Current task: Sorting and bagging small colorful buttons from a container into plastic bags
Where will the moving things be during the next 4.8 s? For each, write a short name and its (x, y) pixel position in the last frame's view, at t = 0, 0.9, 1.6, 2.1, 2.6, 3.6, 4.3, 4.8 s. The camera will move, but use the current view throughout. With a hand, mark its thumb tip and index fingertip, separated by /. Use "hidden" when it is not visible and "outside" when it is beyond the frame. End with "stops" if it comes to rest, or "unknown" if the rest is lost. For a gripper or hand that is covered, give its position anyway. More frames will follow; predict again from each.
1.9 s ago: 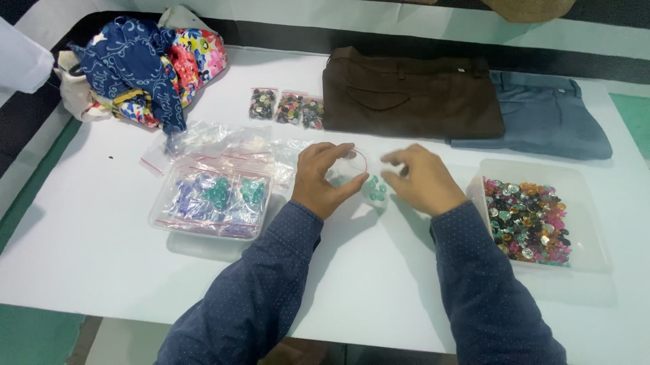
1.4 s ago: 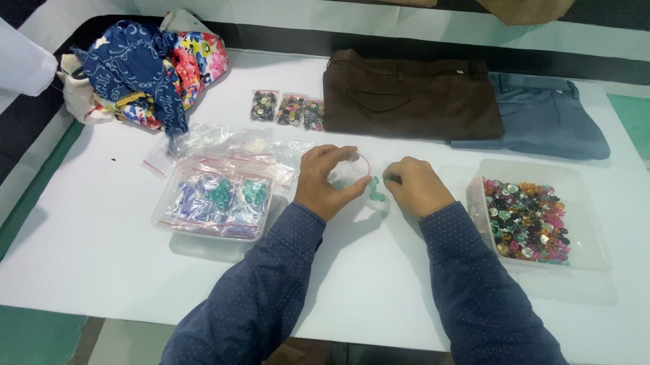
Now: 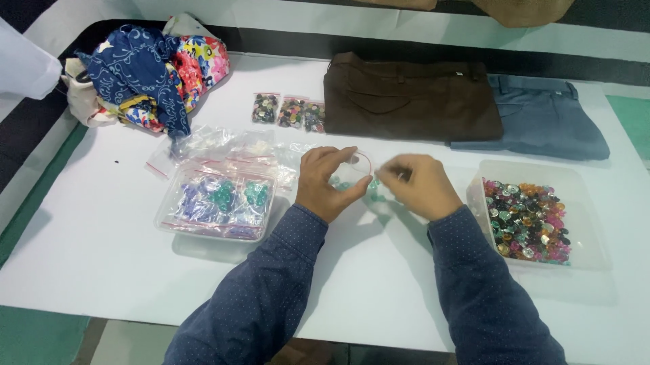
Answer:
small clear zip bag with green buttons: (350, 172) (357, 177) (352, 173) (355, 174) (364, 176) (359, 189) stops
left hand: (371, 178)/(355, 150) (377, 185)/(362, 156) (373, 177)/(356, 151) (376, 181)/(359, 153) (378, 181)/(365, 157) (340, 181)/(339, 164) (346, 184)/(345, 166) (341, 178)/(339, 176)
right hand: (379, 172)/(380, 170) (379, 160)/(379, 153) (374, 188)/(366, 179) (387, 155)/(385, 146) (383, 162)/(381, 148) (378, 188)/(378, 184) (366, 189)/(369, 170) (360, 206)/(360, 186)

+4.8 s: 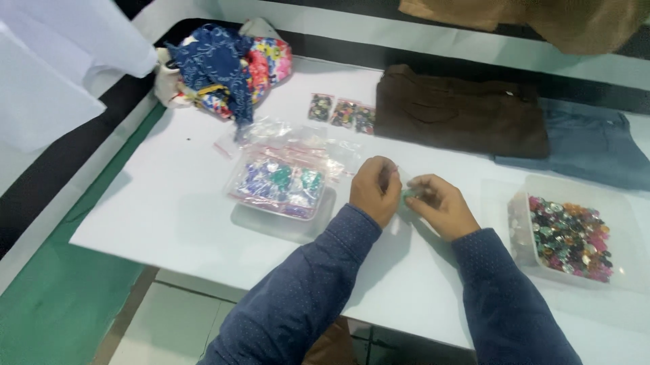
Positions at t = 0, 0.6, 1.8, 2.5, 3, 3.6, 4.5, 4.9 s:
small clear zip bag with green buttons: (404, 191) (285, 165) (258, 178) (253, 174) stops
left hand: (393, 172)/(392, 170) (256, 187)/(249, 174) (320, 188)/(313, 174) (531, 221)/(539, 214) (544, 208)/(562, 206) (529, 201)/(560, 190) (525, 201)/(550, 194) (565, 217)/(582, 198)
right hand: (406, 202)/(408, 184) (281, 161)/(280, 136) (323, 184)/(319, 157) (582, 247)/(577, 228) (575, 222)/(565, 206) (590, 223)/(579, 211) (588, 227)/(575, 216) (582, 215)/(578, 203)

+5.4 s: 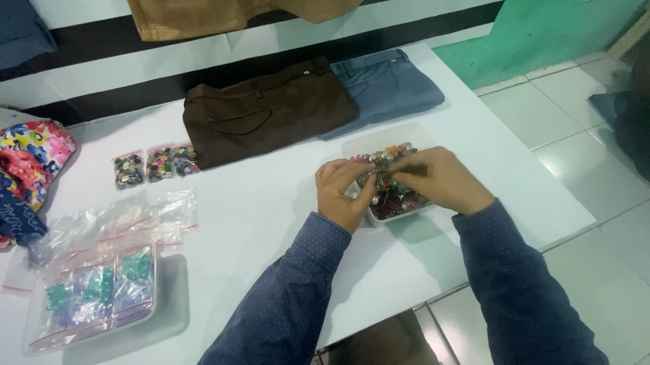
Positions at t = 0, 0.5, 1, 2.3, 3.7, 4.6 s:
translucent green button: (374, 170) (320, 160) (326, 174) (255, 194) stops
translucent green button: hidden hidden (362, 165) (266, 188) (265, 188) (259, 192)
left hand: (375, 177)/(374, 167) (320, 164)/(321, 155) (327, 180)/(328, 171) (252, 199)/(255, 188) stops
right hand: (394, 176)/(391, 169) (398, 183)/(396, 177) (365, 165)/(360, 160) (268, 191)/(265, 188) (262, 181)/(261, 179) (261, 197)/(257, 192)

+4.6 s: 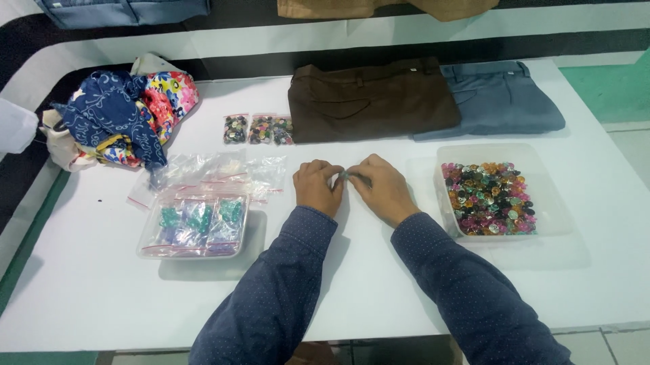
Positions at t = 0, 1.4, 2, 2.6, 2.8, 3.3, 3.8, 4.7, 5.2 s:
left hand: (337, 180)/(340, 172) (423, 205)/(444, 189) (445, 188)/(463, 184) (464, 189)/(470, 187) (472, 178)/(478, 175) (472, 202)/(465, 198) (465, 197)/(465, 189) (473, 184)/(483, 175) (494, 179)/(504, 172)
right hand: (352, 178)/(348, 173) (492, 196)/(487, 184) (491, 207)/(485, 198) (492, 203)/(479, 190) (527, 179)/(510, 169) (500, 202)/(492, 190) (524, 181)/(506, 173) (517, 187)/(502, 164) (514, 175)/(507, 159)

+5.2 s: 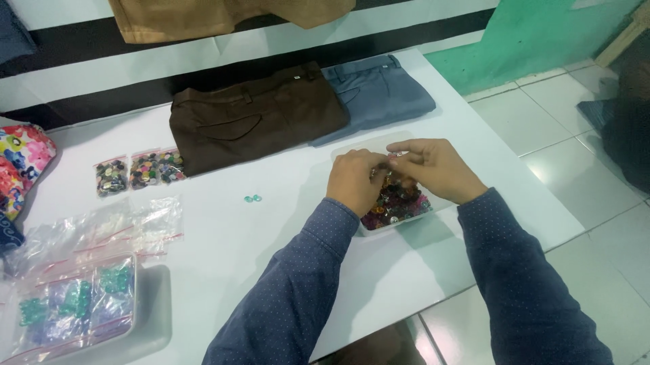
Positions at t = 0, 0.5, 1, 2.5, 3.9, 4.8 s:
translucent green button: hidden hidden hidden hidden (356, 154) (253, 207)
left hand: (381, 171)/(388, 162) (372, 174)/(377, 164) (379, 163)/(382, 156) (348, 166)/(350, 160) (352, 166)/(355, 154) (236, 218)/(238, 209)
right hand: (393, 165)/(385, 150) (398, 173)/(385, 171) (392, 164)/(382, 153) (383, 171)/(375, 166) (360, 156)/(350, 147) (257, 211)/(254, 207)

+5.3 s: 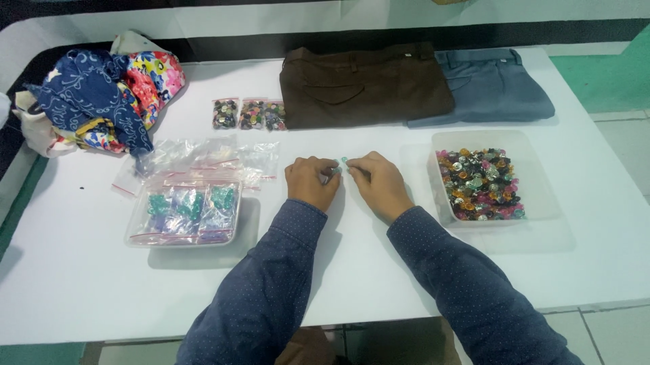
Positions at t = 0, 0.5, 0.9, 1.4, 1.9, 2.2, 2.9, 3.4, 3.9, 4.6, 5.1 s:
left hand: (336, 175)/(337, 167) (335, 176)/(335, 170) (326, 168)/(329, 161) (333, 168)/(333, 165) (335, 167)/(335, 165) (334, 168)/(333, 166) (334, 168)/(334, 168) (318, 169)/(317, 161) (316, 172)/(317, 164) (335, 202)/(332, 190) (405, 175)/(417, 167)
right hand: (352, 167)/(348, 165) (352, 177)/(348, 170) (357, 165)/(353, 161) (355, 168)/(353, 163) (354, 169)/(351, 164) (355, 169)/(354, 166) (353, 173)/(352, 171) (352, 173)/(351, 173) (352, 176)/(348, 171) (357, 174)/(356, 166) (433, 195)/(418, 188)

